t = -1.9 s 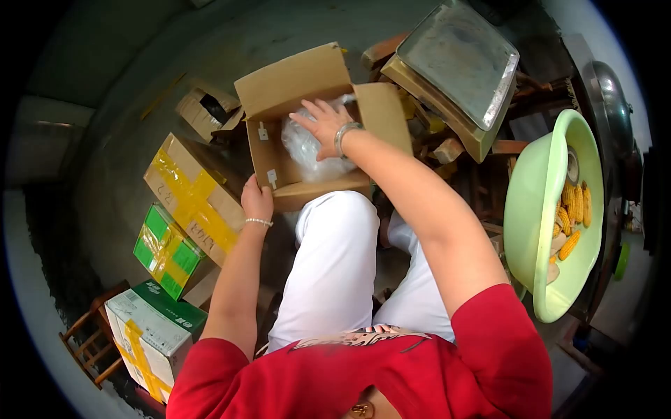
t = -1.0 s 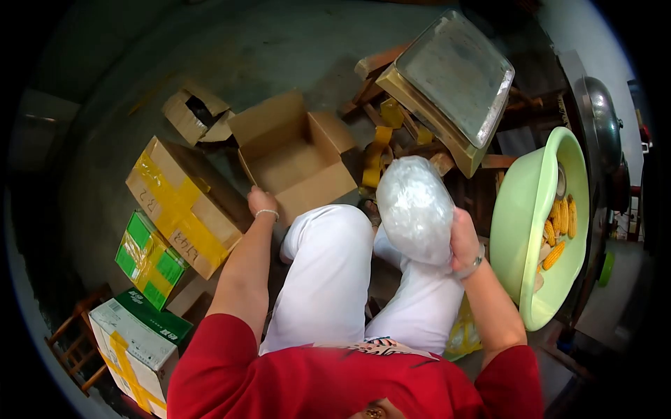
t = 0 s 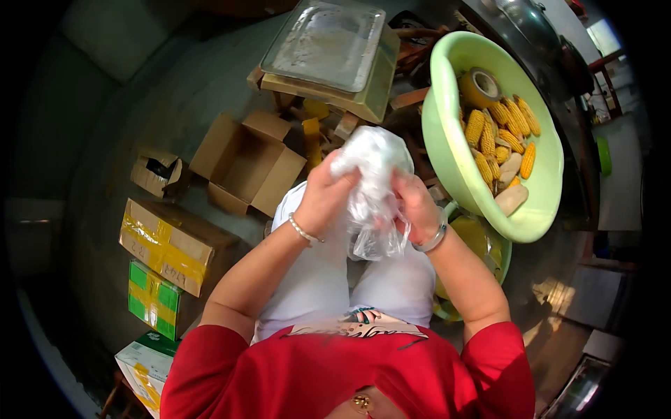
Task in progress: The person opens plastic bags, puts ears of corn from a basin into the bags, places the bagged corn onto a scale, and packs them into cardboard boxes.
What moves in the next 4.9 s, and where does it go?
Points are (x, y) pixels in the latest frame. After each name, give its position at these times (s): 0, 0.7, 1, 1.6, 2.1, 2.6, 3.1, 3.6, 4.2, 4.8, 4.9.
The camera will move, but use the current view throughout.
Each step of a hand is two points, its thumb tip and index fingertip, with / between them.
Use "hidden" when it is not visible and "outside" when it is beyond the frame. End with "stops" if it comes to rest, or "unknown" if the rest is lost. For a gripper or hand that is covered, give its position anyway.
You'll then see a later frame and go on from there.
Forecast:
large crumpled clear plastic bag: (374, 189) (420, 227) (432, 235) (438, 275) (503, 262) (464, 266) (471, 271) (472, 275) hidden hidden hidden
left hand: (363, 175)/(358, 150) (407, 212)/(427, 209) (393, 216)/(390, 189) (434, 259)/(439, 256) (408, 243)/(408, 245) (398, 237)/(399, 238) (396, 232)/(398, 233) (389, 230)/(389, 231) (385, 230)/(385, 231) (389, 213)/(389, 214) (392, 214)/(391, 214)
right hand: (395, 168)/(372, 176) (428, 253)/(439, 217) (446, 254)/(458, 228) (445, 287)/(453, 255) (505, 271)/(513, 262) (462, 272)/(465, 263) (470, 272)/(479, 264) (422, 271)/(418, 264) (445, 263)/(443, 264) (437, 269)/(438, 266) (438, 261)/(439, 259)

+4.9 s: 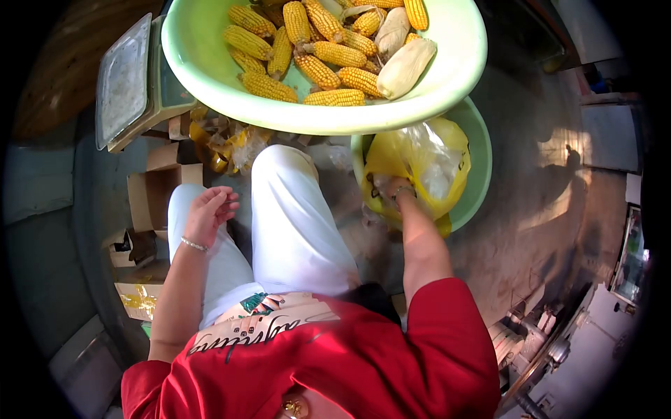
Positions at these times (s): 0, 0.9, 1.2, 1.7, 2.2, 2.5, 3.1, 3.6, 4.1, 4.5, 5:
yellow plastic bag: (417, 168) (420, 165) (420, 163) (418, 162) (418, 162) (418, 162) (450, 164) (441, 160) (414, 162) (423, 163) (425, 163)
small clear plastic bag: hidden hidden hidden (415, 152) (337, 179) (284, 173) (272, 165) (269, 164) (267, 163) (263, 166) (258, 170)
left hand: (223, 192)/(229, 190) (211, 192)/(219, 187) (221, 192)/(229, 187) (245, 181)/(252, 175) (324, 178)/(328, 172) (264, 182)/(268, 178) (257, 176)/(260, 178) (254, 176)/(257, 177) (252, 173)/(255, 175) (247, 171)/(251, 173) (245, 176)/(248, 179)
right hand: (379, 182)/(382, 178) (379, 184)/(380, 179) (382, 182)/(383, 178) (425, 168)/(420, 160) (381, 180)/(373, 173) (368, 192)/(362, 179) (421, 179)/(427, 176) (417, 156)/(418, 162) (383, 153)/(386, 158) (402, 165)/(423, 158) (378, 179)/(401, 166)

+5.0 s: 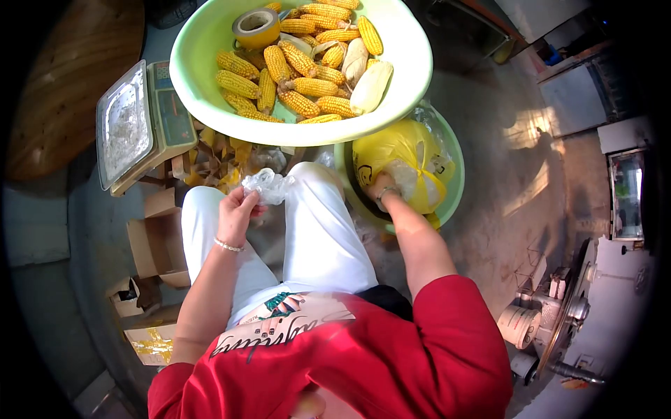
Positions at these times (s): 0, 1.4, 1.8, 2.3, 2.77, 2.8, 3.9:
yellow plastic bag: (402, 164) (352, 140) stops
small clear plastic bag: (266, 186) (279, 202) (275, 206) (266, 237) (269, 199) (267, 198) (309, 171)
left hand: (256, 192)/(259, 196) (184, 215)/(171, 164) (215, 175)/(225, 184) (251, 187)/(249, 183) (228, 212)/(218, 197) (221, 213)/(212, 198) (254, 193)/(252, 186)
right hand: (364, 188)/(382, 174) (320, 158)/(315, 152) (322, 176)/(312, 164) (269, 199)/(246, 168) (329, 165)/(312, 166) (336, 163)/(318, 165) (398, 117)/(389, 131)

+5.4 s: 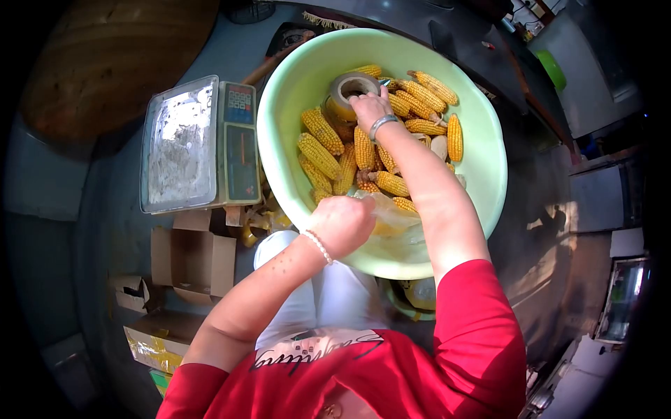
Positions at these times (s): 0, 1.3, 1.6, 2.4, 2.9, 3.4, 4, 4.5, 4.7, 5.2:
roll of yellow tape: (353, 96) (378, 79) stops
large corn ear in pale husk: (459, 182) (459, 182) (459, 182) (438, 210) (440, 208) (438, 208) (433, 200) (443, 175) (395, 207) (457, 153)
left hand: (368, 217)/(361, 215) (371, 222)/(361, 221) (374, 223)/(361, 223) (371, 203)/(366, 200) (364, 198)/(359, 193) (361, 203)/(356, 194) (356, 195)/(356, 190) (361, 192)/(357, 191) (362, 193)/(358, 192) (363, 211)/(359, 205)
right hand: (364, 112)/(357, 106) (381, 94)/(376, 83) (399, 103)/(392, 90) (440, 214)/(422, 204) (447, 216)/(428, 204) (439, 215)/(424, 202) (443, 210)/(427, 189) (447, 189)/(442, 147) (399, 223)/(384, 191) (451, 149)/(466, 126)

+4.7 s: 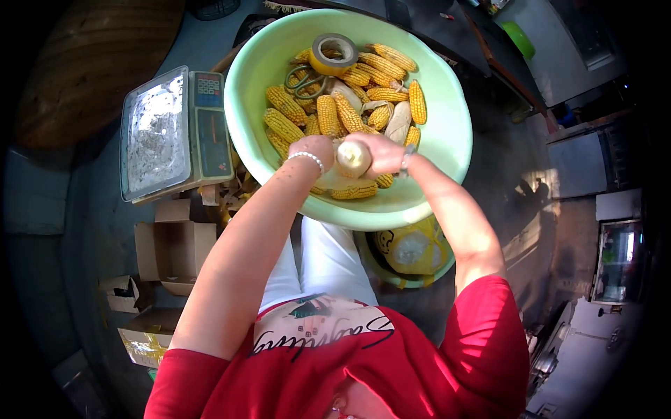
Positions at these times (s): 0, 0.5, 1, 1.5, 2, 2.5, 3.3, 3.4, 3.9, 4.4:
small clear plastic bag: (346, 178) (355, 188) (360, 185) (366, 186) (362, 183) (357, 182) (355, 168) (355, 169) (343, 178) (346, 173)
large corn ear in pale husk: (353, 157) (412, 105) (419, 116) (412, 123) stops
yellow corn ear: (349, 113) (349, 113) (349, 113) (349, 113) (349, 113) (349, 113) (357, 122) (367, 118) (346, 165) (339, 175)
left hand: (325, 153)/(322, 154) (328, 171)/(324, 167) (339, 181)/(327, 172) (333, 193)/(330, 185) (334, 168)/(325, 168) (325, 176)/(325, 172) (333, 156)/(327, 157) (327, 158)/(325, 157) (326, 155)/(325, 153) (332, 156)/(324, 154)
right hand: (363, 177)/(345, 148) (410, 108)/(423, 87) (411, 119)/(407, 105) (380, 179)/(379, 169) (384, 172)/(383, 165) (381, 187)/(384, 172) (353, 124)/(364, 114) (362, 112)/(362, 110) (351, 176)/(331, 156) (334, 182)/(333, 168)

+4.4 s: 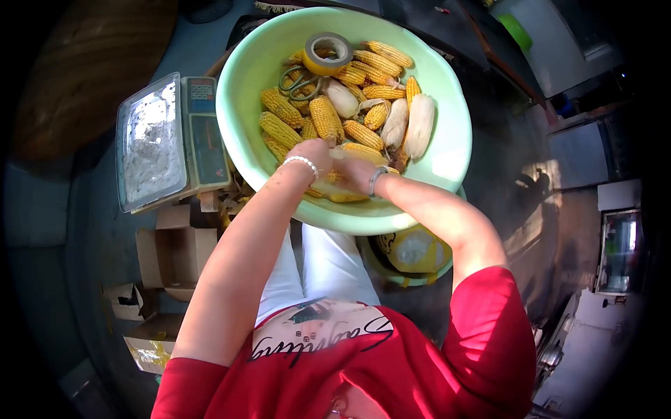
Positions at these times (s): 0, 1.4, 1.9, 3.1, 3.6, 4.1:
small clear plastic bag: (344, 176) (344, 170) (358, 168) (352, 174) (354, 177) (329, 178)
yellow corn ear: (338, 178) hidden (346, 180) (361, 187) (370, 191) hidden
left hand: (329, 160)/(321, 157) (338, 154)/(338, 155) (334, 152)/(333, 152) (331, 142)/(333, 139) (332, 131)/(336, 129) (374, 204)/(376, 184)
right hand: (332, 185)/(331, 170) (331, 175)/(329, 168) (385, 165)/(391, 154) (375, 147)/(369, 139) (394, 148)/(389, 142) (373, 194)/(366, 184)

